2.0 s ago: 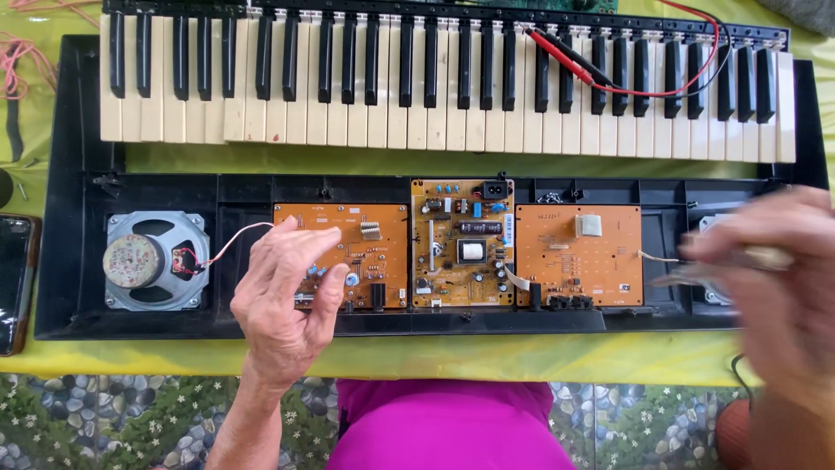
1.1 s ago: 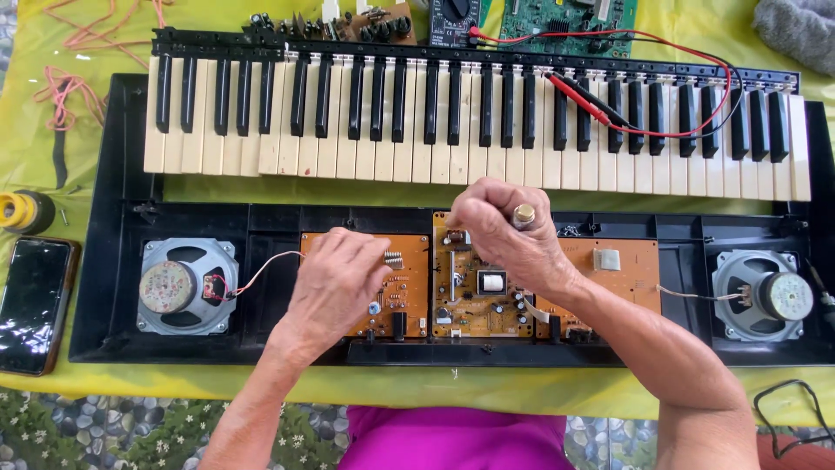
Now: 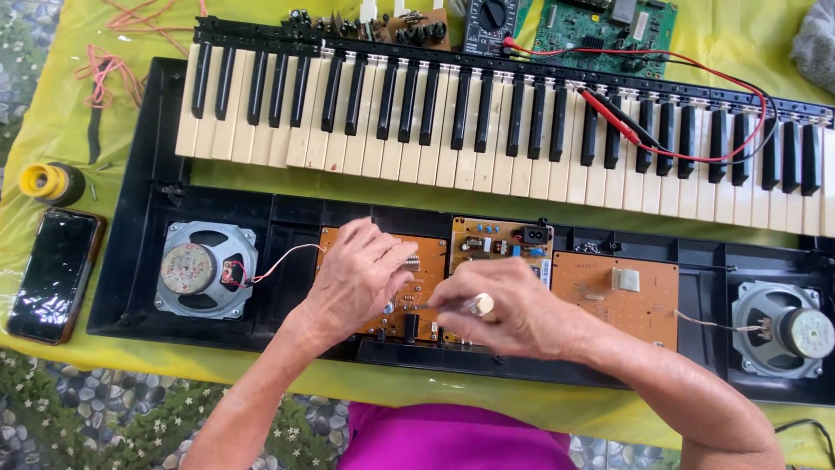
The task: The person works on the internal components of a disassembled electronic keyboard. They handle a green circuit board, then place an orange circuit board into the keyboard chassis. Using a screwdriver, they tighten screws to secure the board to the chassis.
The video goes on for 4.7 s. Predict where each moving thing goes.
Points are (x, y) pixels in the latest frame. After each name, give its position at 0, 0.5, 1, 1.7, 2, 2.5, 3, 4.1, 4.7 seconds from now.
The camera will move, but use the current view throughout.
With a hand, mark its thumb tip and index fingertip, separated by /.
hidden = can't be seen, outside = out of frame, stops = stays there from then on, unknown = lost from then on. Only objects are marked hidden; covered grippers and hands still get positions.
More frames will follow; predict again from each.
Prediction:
clear-handled screwdriver with brass cap: (470, 305) (419, 324) (456, 329) (496, 255) (462, 314) (455, 332) (454, 332) (448, 350) hidden
left hand: (411, 270)/(410, 258) (389, 324)/(389, 326) (428, 324)/(426, 323) (423, 246)/(425, 242) (424, 314)/(427, 307) (438, 327)/(432, 327) (437, 330)/(435, 328) (446, 334)/(421, 340) (432, 331)/(423, 338)
right hand: (436, 317)/(435, 307) (395, 338)/(398, 321) (428, 339)/(441, 323) (464, 256)/(467, 249) (434, 331)/(446, 315) (430, 342)/(438, 328) (429, 341)/(441, 329) (429, 364)/(446, 343) (434, 346)/(438, 354)

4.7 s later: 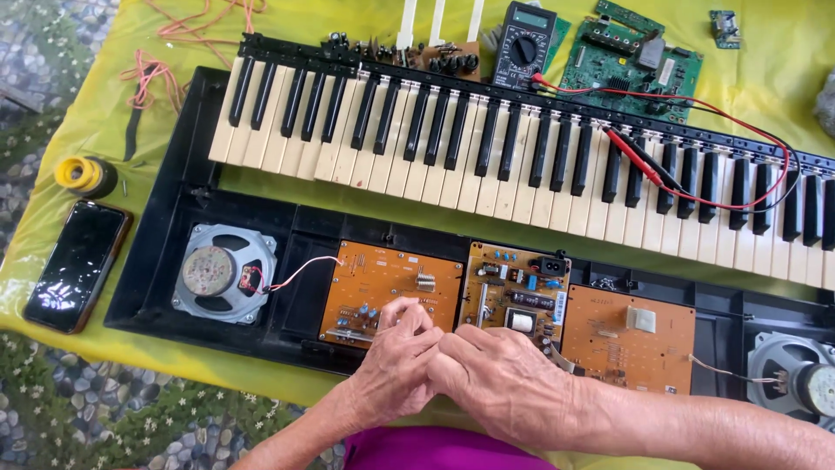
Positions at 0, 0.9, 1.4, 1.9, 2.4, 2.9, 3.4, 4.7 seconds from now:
left hand: (445, 356)/(435, 362) (453, 356)/(448, 362) (462, 357)/(456, 354) (425, 346)/(442, 352) (442, 341)/(453, 349) (449, 341)/(461, 351) (448, 337)/(459, 353) (451, 346)/(446, 352)
right hand: (448, 372)/(451, 380) (459, 369)/(459, 379) (485, 356)/(478, 365) (473, 363)/(461, 373) (471, 372)/(459, 380) (471, 372)/(470, 380) (495, 370)/(479, 378) (511, 354)/(533, 338)

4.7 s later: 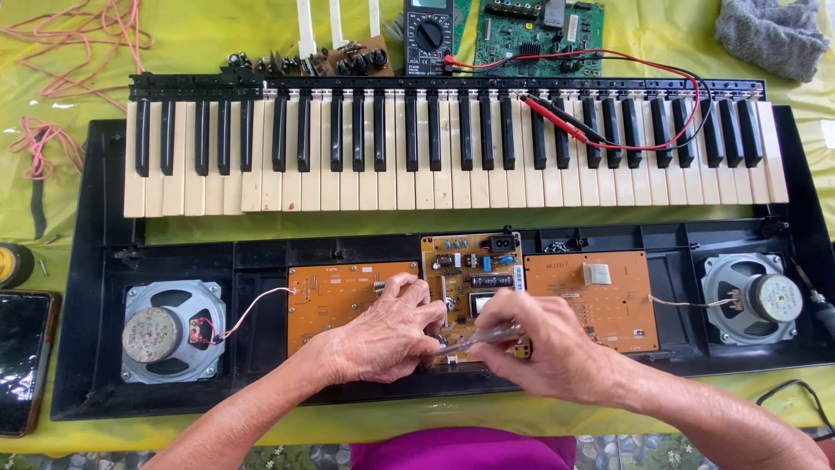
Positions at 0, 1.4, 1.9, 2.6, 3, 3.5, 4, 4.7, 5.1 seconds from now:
clear-handled screwdriver with brass cap: (480, 338) (379, 215) (298, 185) (363, 240) (421, 362) (392, 365) (384, 369) (368, 378) hidden
left hand: (421, 348)/(418, 356) (386, 241)/(395, 221) (317, 207)/(327, 189) (381, 266)/(377, 259) (412, 363)/(410, 349) (392, 364)/(376, 363) (385, 363)/(368, 366) (380, 365)/(367, 372) (367, 371)/(371, 365)
right hand: (471, 347)/(486, 327) (403, 361)/(421, 362) (399, 323)/(396, 317) (385, 278)/(379, 232) (400, 377)/(387, 349) (369, 381)/(374, 366) (367, 378)/(369, 370) (355, 410)/(350, 374) (353, 393)/(343, 405)

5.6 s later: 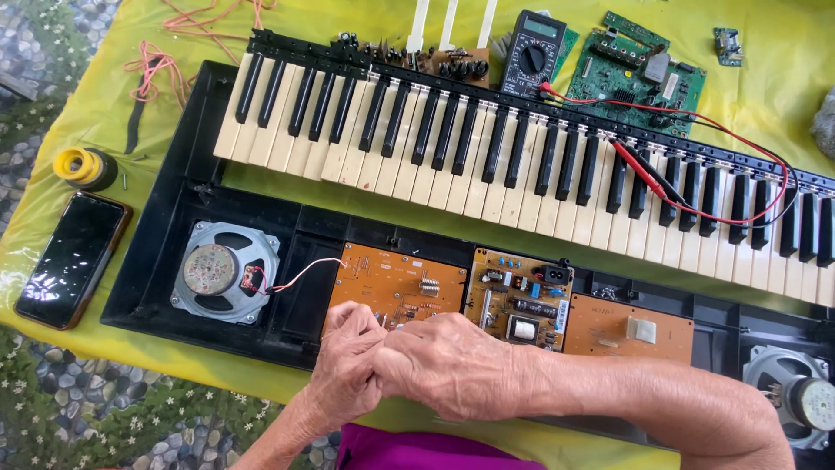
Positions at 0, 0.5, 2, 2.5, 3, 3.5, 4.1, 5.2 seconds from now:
clear-handled screwdriver with brass cap: hidden hidden hidden hidden (383, 369) (361, 366) (343, 323) (387, 352)
left hand: (381, 348)/(380, 361) (381, 351)/(375, 372) (391, 350)/(383, 365) (383, 346)/(380, 362) (417, 367)/(393, 363) (401, 368)/(383, 362) (387, 315)/(374, 309) (394, 349)/(387, 342)
right hand: (389, 373)/(390, 377) (396, 358)/(400, 380) (380, 372)/(362, 377) (391, 368)/(360, 365) (416, 346)/(419, 342) (404, 363)/(409, 345) (416, 240)/(417, 231) (375, 354)/(389, 343)

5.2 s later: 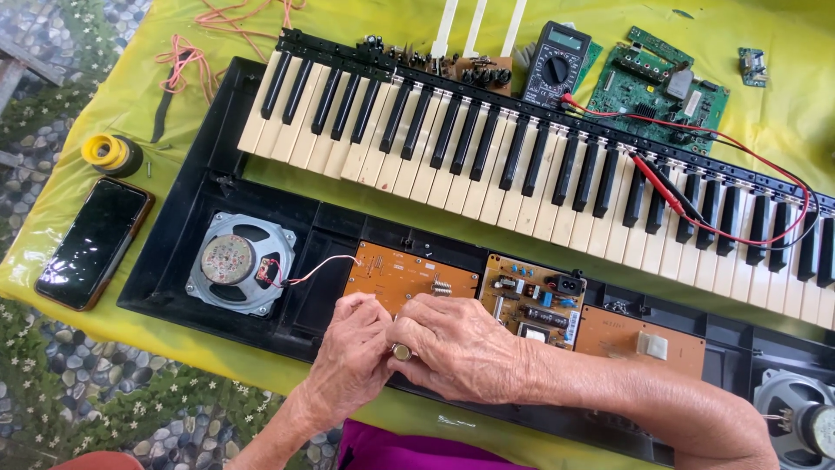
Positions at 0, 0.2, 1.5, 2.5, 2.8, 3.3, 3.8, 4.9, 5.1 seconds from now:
clear-handled screwdriver with brass cap: (401, 351) (400, 349) hidden hidden hidden (389, 371) (326, 373) (343, 363) (345, 365)
left hand: (407, 350)/(400, 342) (407, 346)/(400, 340) (386, 337)/(396, 345) (393, 344)/(390, 353) (385, 346)/(382, 357) (398, 356)/(396, 346) (361, 362)/(359, 350) (374, 355)/(373, 345) (376, 356)/(375, 347)
right hand: (388, 352)/(403, 343) (388, 353)/(401, 342) (403, 344)/(403, 359) (395, 354)/(395, 366) (386, 364)/(387, 374) (395, 349)/(380, 341) (383, 346)/(402, 351) (387, 350)/(409, 351) (393, 347)/(410, 345)

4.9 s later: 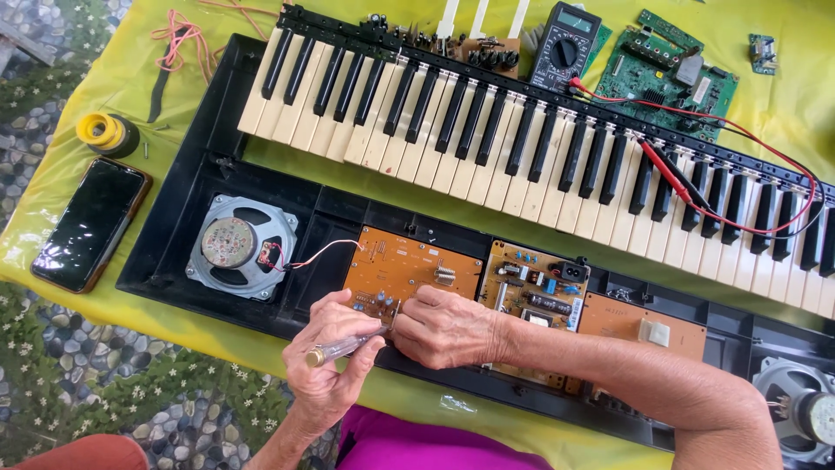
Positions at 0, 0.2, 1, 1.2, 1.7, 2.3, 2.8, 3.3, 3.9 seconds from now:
clear-handled screwdriver with brass cap: (347, 345) (349, 346) (385, 359) (384, 359) (378, 360) (376, 360) (377, 363) (375, 352) hidden
left hand: (378, 336)/(377, 327) (380, 338)/(379, 329) (394, 347)/(407, 324) (395, 350)/(407, 329) (390, 350)/(403, 328) (391, 352)/(404, 330) (405, 373)/(405, 335) (394, 354)/(392, 331) (389, 351)/(378, 352)
right hand: (390, 333)/(412, 334) (396, 329)/(413, 328) (391, 375)/(379, 347) (388, 375)/(376, 349) (380, 374)/(369, 348) (381, 374)/(368, 351) (369, 380)/(366, 352) (366, 368)/(361, 339) (366, 369)/(361, 357)

